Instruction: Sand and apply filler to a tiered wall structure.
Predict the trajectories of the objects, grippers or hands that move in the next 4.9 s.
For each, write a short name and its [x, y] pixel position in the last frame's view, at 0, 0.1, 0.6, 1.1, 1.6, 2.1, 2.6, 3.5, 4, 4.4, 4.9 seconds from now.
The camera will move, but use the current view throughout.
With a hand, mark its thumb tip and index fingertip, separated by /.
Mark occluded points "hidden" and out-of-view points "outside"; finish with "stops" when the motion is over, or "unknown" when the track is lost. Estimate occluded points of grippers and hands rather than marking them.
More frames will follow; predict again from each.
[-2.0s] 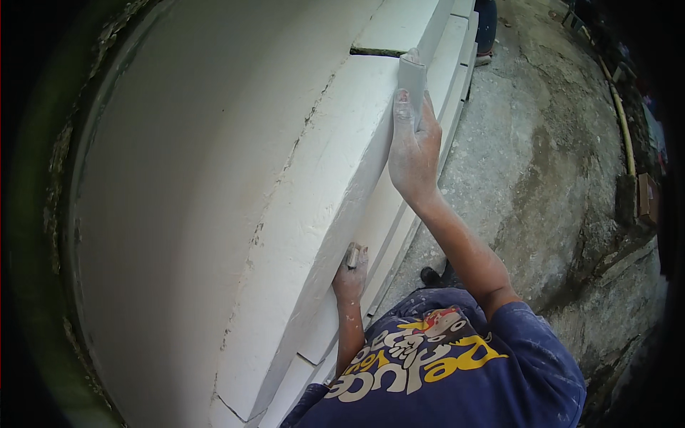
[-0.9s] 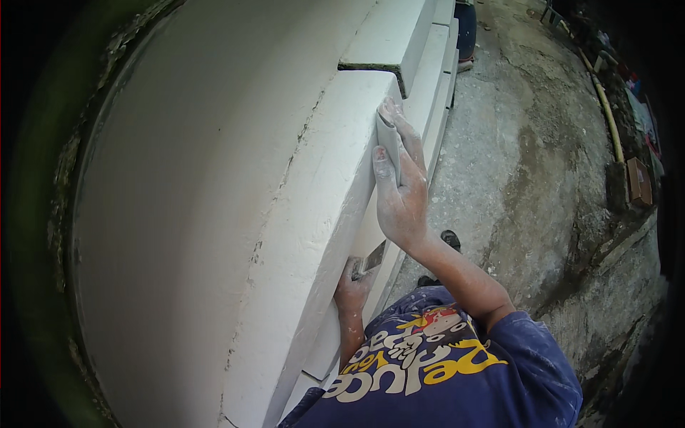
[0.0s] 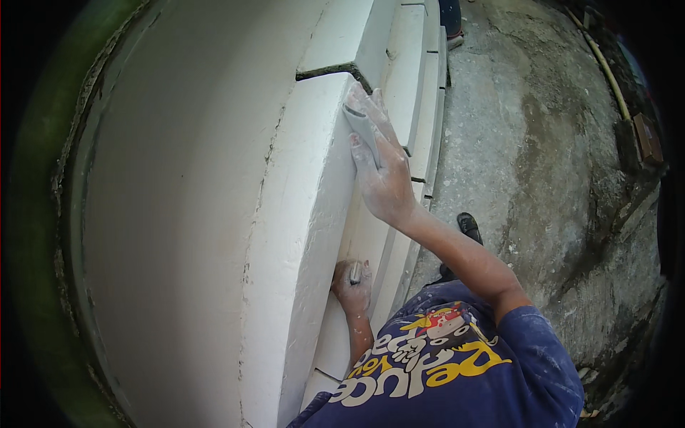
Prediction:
folded grey sandpaper: [363, 129] [366, 117] [337, 199] [350, 111] [347, 162] [370, 123] [376, 154] [384, 140] [377, 159] [370, 171] [374, 144]
metal putty knife: [356, 272] [356, 272] [353, 280] [356, 271] [356, 278] [362, 263] [360, 267] [362, 274] [360, 282] [355, 287] [358, 288]
left hand: [365, 262]/[355, 262] [365, 262]/[354, 261] [363, 263]/[351, 261] [363, 262]/[353, 261] [365, 272]/[355, 266] [361, 269]/[355, 267] [362, 266]/[356, 273] [361, 276]/[354, 275] [359, 278]/[353, 279] [353, 278]/[351, 286] [347, 280]/[345, 282]
right hand: [352, 144]/[347, 105] [353, 137]/[354, 97] [337, 195]/[335, 150] [327, 166]/[353, 101] [341, 177]/[364, 123] [356, 145]/[370, 106] [364, 158]/[374, 124] [372, 143]/[367, 163] [365, 166]/[362, 182] [360, 168]/[360, 179] [360, 152]/[360, 167]

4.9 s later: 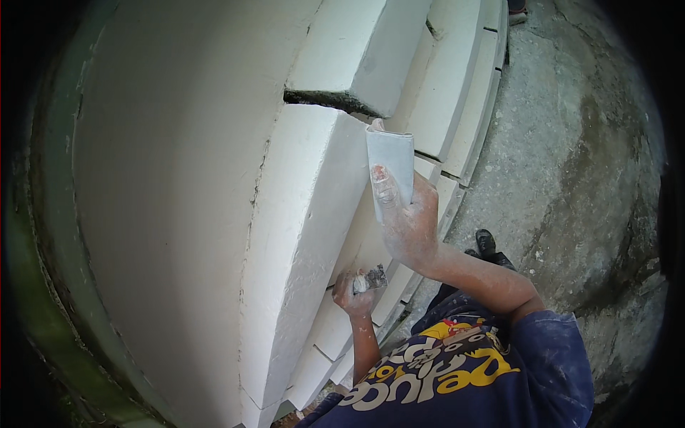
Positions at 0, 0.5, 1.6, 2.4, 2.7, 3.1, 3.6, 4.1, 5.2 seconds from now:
folded grey sandpaper: [392, 167] [384, 142] [393, 145] [393, 149] [349, 245] [369, 170] [347, 221] [297, 291] [323, 182]
metal putty knife: [367, 281] [369, 280] [366, 281] [365, 281] [364, 280] [366, 316] [344, 326] [346, 324] [362, 312]
left hand: [358, 271]/[356, 273] [358, 272]/[356, 274] [361, 270]/[358, 276] [359, 272]/[356, 275] [362, 270]/[360, 273] [360, 301]/[358, 307] [339, 319]/[337, 323] [345, 316]/[342, 320] [360, 303]/[356, 308]
right hand: [371, 180]/[373, 189] [379, 165]/[372, 140] [397, 168]/[382, 130] [391, 166]/[379, 129] [355, 250]/[329, 237] [357, 209]/[349, 160] [338, 249]/[354, 206] [299, 297]/[316, 256] [304, 231]/[332, 153]

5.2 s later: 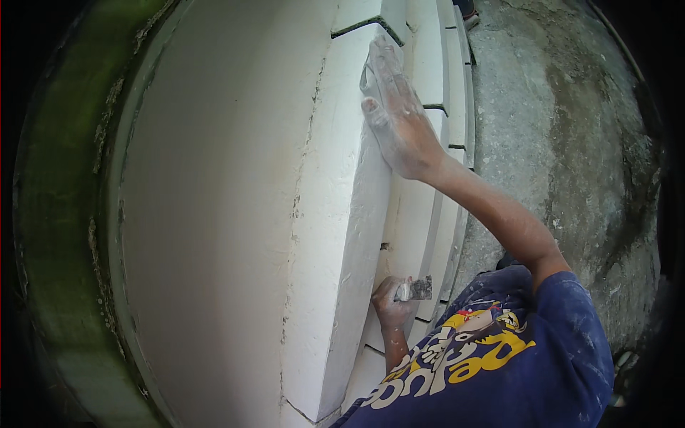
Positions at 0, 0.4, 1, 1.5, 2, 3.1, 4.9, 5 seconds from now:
folded grey sandpaper: [369, 77] [356, 160] [385, 119] [403, 172] [409, 155] [409, 131] [402, 152] [416, 79]
metal putty knife: [412, 290] [409, 284] [396, 280] [399, 274] [406, 269] [406, 277] [396, 280] [397, 276]
left hand: [407, 280]/[404, 286] [405, 281]/[403, 277] [398, 279]/[394, 283] [400, 275]/[394, 280] [407, 275]/[396, 269] [405, 277]/[397, 276] [393, 279]/[390, 280] [392, 275]/[390, 278]
right hand: [357, 126]/[371, 60] [351, 183]/[351, 106] [380, 150]/[386, 97] [396, 173]/[392, 139] [400, 147]/[397, 155] [397, 121]/[393, 128] [390, 141]/[383, 116] [396, 113]/[392, 87]

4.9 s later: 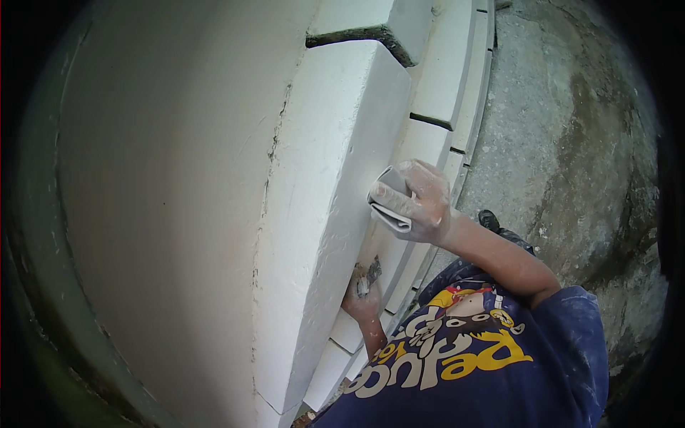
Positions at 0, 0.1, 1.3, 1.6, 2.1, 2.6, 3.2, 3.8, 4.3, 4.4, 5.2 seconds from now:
folded grey sandpaper: [390, 203] [433, 98] [403, 129] [387, 136] [369, 211] [362, 243] [365, 190] [398, 102] [366, 176] [366, 175] [395, 123]
metal putty knife: [368, 278] [370, 275] [383, 257] [389, 248] [384, 242] [387, 245] [389, 243] [394, 243] [392, 244] [393, 244] [400, 243]
left hand: [366, 277]/[362, 278] [365, 274]/[362, 277] [376, 261]/[369, 260] [381, 255]/[374, 254] [380, 248]/[375, 252] [381, 248]/[375, 249] [382, 250]/[377, 249] [387, 250]/[381, 252] [384, 253]/[376, 251] [386, 253]/[377, 249] [392, 252]/[382, 248]
right hand: [379, 182]/[376, 151] [394, 137]/[398, 103] [376, 152]/[375, 137] [367, 145]/[372, 155] [345, 234]/[363, 213] [346, 254]/[357, 242] [346, 209]/[363, 190] [373, 125]/[387, 122] [353, 188]/[366, 177] [348, 189]/[366, 174] [370, 132]/[391, 114]

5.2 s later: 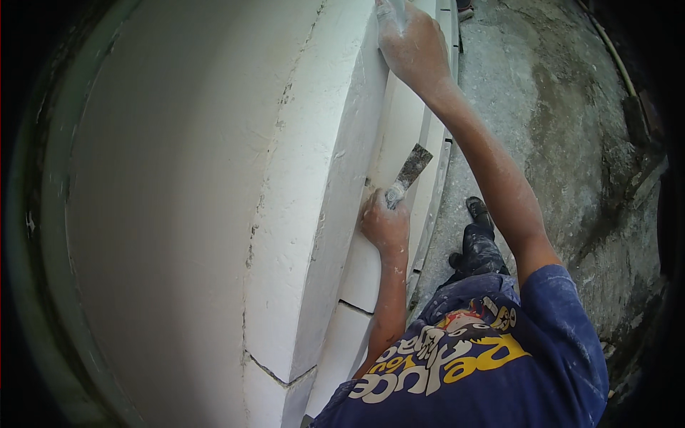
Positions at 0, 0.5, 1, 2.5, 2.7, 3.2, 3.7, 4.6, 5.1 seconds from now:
folded grey sandpaper: [394, 13] [381, 39] [363, 103] [379, 100] [407, 31] [384, 116] [380, 79] [387, 90] [382, 110]
metal putty knife: [402, 184] [395, 189] hidden [377, 220] [391, 200] [374, 236] [376, 222] [378, 224] [373, 240]
left hand: [395, 195]/[384, 194] [389, 201]/[378, 199] [390, 222]/[376, 217] [382, 232]/[368, 225] [392, 224]/[378, 214] [385, 230]/[371, 222] stops
right hand: [380, 9]/[389, 17] [366, 44]/[372, 57] [356, 99]/[356, 92] [373, 98]/[376, 91] [398, 31]/[400, 28] [378, 113]/[380, 103] [378, 98]/[377, 83] [382, 109]/[383, 100] [378, 121]/[383, 110]

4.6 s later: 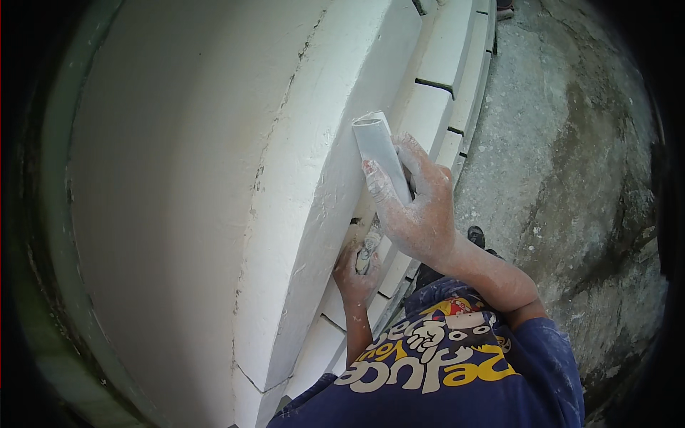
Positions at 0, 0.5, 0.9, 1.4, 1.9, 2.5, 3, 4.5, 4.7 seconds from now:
folded grey sandpaper: [380, 153] [369, 181] [376, 174] [412, 94] [382, 151] [401, 115] [421, 63] [370, 185] [417, 91]
metal putty knife: [370, 245] [363, 260] [363, 257] [371, 236] [364, 252] [369, 240] [371, 236] [361, 266] [372, 237]
right hand: [369, 179]/[374, 164] [361, 194]/[369, 181] [364, 187]/[375, 171] [393, 102]/[405, 88] [371, 159]/[398, 97] [394, 108]/[412, 69] [401, 71]/[422, 38] [368, 183]/[396, 123] [389, 115]/[402, 75]

